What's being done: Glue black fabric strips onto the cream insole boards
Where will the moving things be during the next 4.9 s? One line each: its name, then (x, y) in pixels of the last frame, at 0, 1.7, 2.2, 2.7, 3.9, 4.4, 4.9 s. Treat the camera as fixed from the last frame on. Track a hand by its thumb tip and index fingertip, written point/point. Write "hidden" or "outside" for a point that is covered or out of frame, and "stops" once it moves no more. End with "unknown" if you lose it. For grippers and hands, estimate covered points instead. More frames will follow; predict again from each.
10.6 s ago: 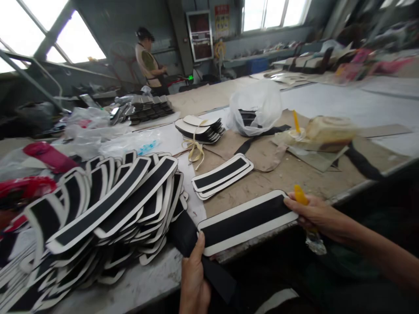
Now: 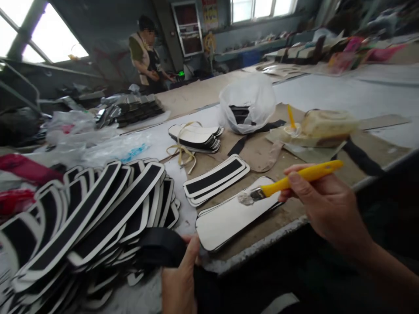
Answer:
yellow-handled glue brush: (288, 182) (302, 115) (305, 134) (309, 164) (272, 203) (297, 188) (271, 241)
bunch of black fabric strips: (172, 253) hidden hidden hidden (185, 247) stops
right hand: (286, 180)/(280, 174) (295, 116)/(294, 117) unknown

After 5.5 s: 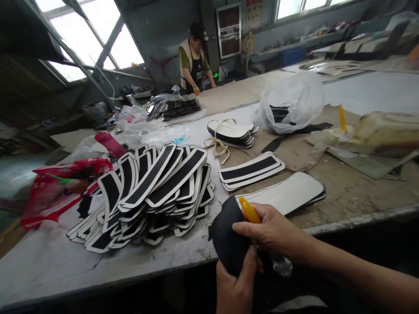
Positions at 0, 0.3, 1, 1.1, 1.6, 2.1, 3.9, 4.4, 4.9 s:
yellow-handled glue brush: (261, 231) (266, 220) (269, 217) (275, 214) (318, 181) (256, 204) (311, 178) (334, 177) (331, 190)
bunch of black fabric strips: (230, 237) (234, 242) (240, 248) (239, 247) (226, 240) (227, 224) hidden hidden hidden
black fabric strip: hidden (246, 223) (254, 247) (261, 247) (322, 201) (270, 207) stops
left hand: (253, 247)/(251, 251) (257, 250)/(262, 257) (253, 246)/(264, 256) (256, 248)/(264, 262) (236, 224)/(234, 238) (241, 215)/(238, 221) unknown
right hand: (232, 226)/(238, 226) (248, 222)/(257, 234) (253, 222)/(263, 234) (257, 213)/(269, 226) (295, 189)/(304, 202) (253, 210)/(258, 212) (300, 182)/(306, 183) (318, 173)/(316, 177) (323, 186)/(311, 178)

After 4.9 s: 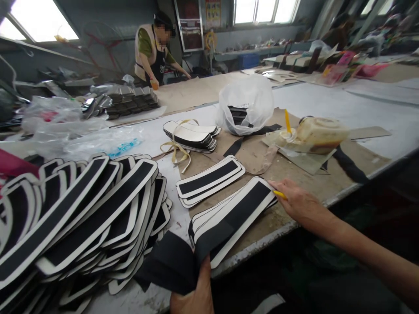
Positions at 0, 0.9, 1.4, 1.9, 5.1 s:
yellow-handled glue brush: (283, 196) (293, 198) (293, 208) (282, 215) hidden
bunch of black fabric strips: hidden (163, 268) (158, 279) (137, 290) hidden
cream insole board: (234, 222) (226, 223) (231, 220) (215, 232) (210, 175)
black fabric strip: (234, 222) (226, 221) (232, 217) (216, 229) (210, 175)
right hand: (276, 193)/(267, 184) (269, 185)/(269, 190) (258, 191)/(277, 199) (253, 199)/(267, 208) unknown

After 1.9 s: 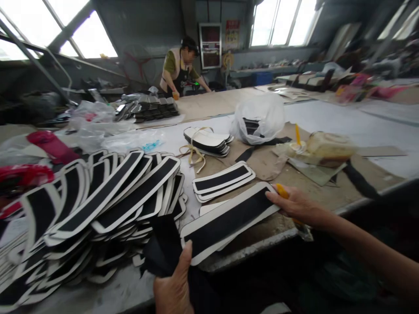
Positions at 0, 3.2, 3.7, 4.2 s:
yellow-handled glue brush: (293, 209) hidden (308, 193) (289, 201)
bunch of black fabric strips: (167, 253) hidden hidden (199, 228)
cream insole board: (229, 222) (223, 177) stops
black fabric strip: (229, 222) (223, 177) stops

